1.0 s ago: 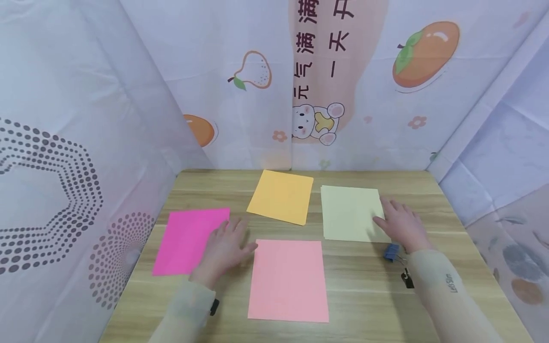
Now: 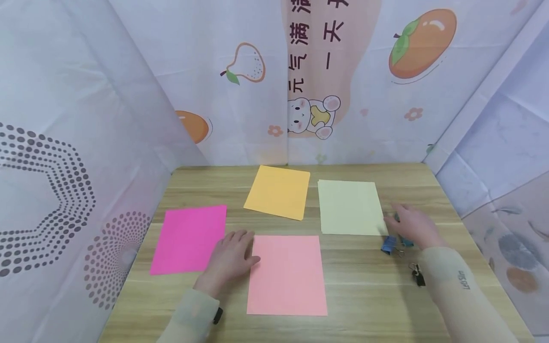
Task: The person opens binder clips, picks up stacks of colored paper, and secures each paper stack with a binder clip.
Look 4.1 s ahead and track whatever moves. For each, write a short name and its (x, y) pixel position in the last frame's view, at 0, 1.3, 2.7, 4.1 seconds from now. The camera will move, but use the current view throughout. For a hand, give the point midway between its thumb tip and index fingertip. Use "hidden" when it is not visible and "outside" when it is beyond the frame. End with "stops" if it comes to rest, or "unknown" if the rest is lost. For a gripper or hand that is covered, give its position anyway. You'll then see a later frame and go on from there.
left hand: (253, 248) (256, 260) stops
right hand: (388, 212) (395, 224) (393, 245) (402, 245)

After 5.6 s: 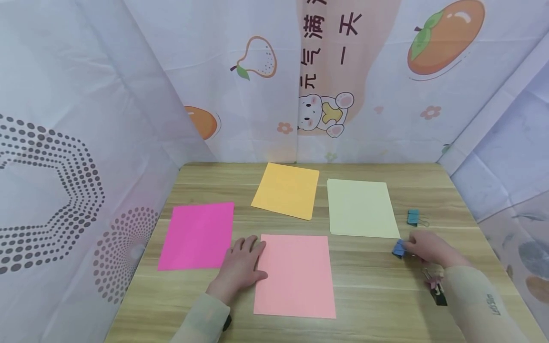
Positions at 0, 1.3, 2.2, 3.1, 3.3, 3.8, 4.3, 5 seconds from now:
right hand: (410, 250) (407, 252) (404, 251) (405, 254) (405, 253) (405, 255) (404, 257) (405, 261)

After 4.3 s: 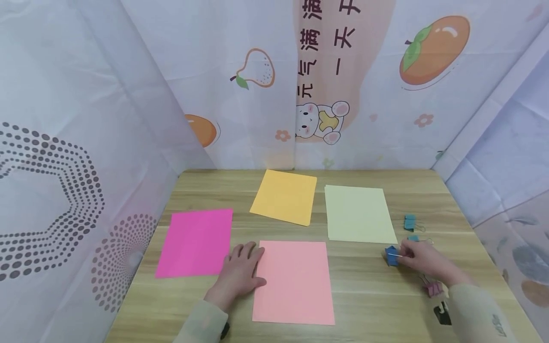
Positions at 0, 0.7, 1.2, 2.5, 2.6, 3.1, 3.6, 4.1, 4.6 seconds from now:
blue binder clip: (392, 255) (394, 256) (393, 254) (389, 254) (389, 254) (387, 253) (384, 252) stops
right hand: (401, 262) (402, 266) (401, 265) (395, 265) (394, 265) (391, 265) (388, 266) stops

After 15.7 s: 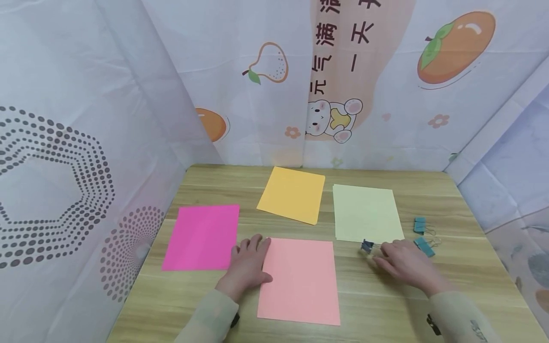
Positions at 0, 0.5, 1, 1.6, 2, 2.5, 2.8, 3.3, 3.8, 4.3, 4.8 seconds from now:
blue binder clip: (367, 247) (362, 247) (360, 248) (357, 249) (358, 250) (358, 251) (359, 252) (357, 252) (356, 252) (353, 253) (351, 250)
light pink paper stack: (299, 279) (299, 279) (299, 279) (299, 281) (299, 281) (300, 279) (301, 278) (300, 277) (300, 270) stops
left hand: (268, 261) (268, 261) (269, 260) (269, 266) (268, 262) (266, 264) (268, 271) (267, 274) (267, 266) (269, 261) (272, 258)
right hand: (382, 263) (375, 263) (375, 264) (371, 264) (370, 265) (371, 265) (372, 265) (370, 265) (368, 266) (365, 266) (363, 265)

